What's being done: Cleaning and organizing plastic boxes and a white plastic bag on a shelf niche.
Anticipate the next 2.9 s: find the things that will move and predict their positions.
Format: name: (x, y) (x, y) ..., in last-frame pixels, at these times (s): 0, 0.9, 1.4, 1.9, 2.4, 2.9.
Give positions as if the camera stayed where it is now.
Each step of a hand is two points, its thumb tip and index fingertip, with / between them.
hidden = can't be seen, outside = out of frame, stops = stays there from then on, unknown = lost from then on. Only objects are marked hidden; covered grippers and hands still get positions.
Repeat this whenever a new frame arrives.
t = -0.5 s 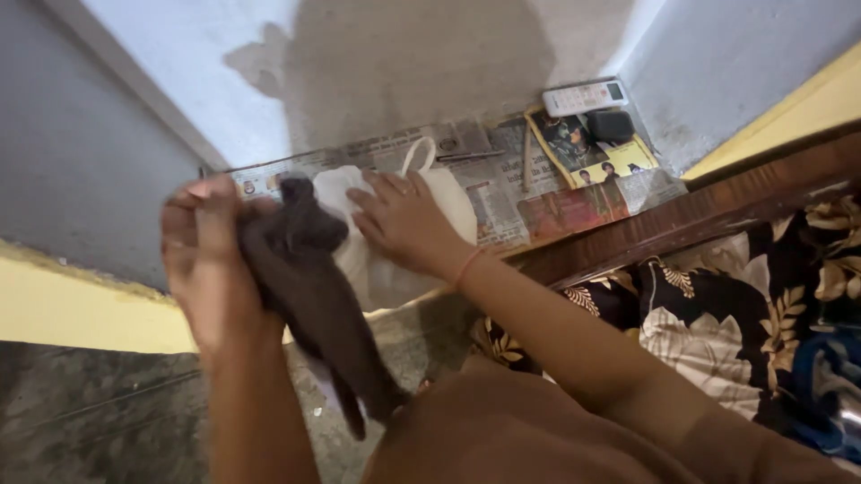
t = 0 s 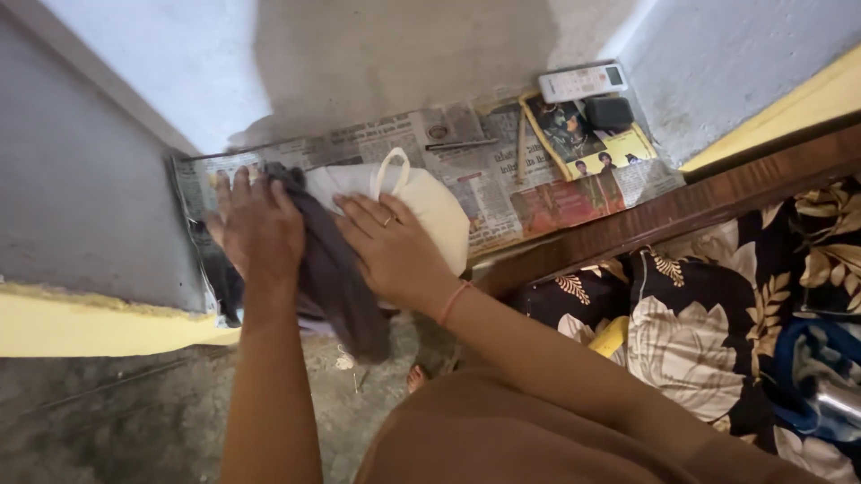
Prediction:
dark grey-purple cloth: (327, 269) (319, 310) (278, 258) (322, 286) (318, 286) (265, 261)
left hand: (282, 187)/(266, 177) (267, 244)/(257, 223) (229, 215)/(226, 185) (300, 199)/(267, 182) (276, 244)/(237, 243) (197, 205)/(155, 183)
right hand: (353, 253)/(341, 214) (338, 228)/(323, 193) (341, 222)/(332, 189) (340, 245)/(330, 185) (331, 253)/(328, 194) (337, 250)/(327, 195)

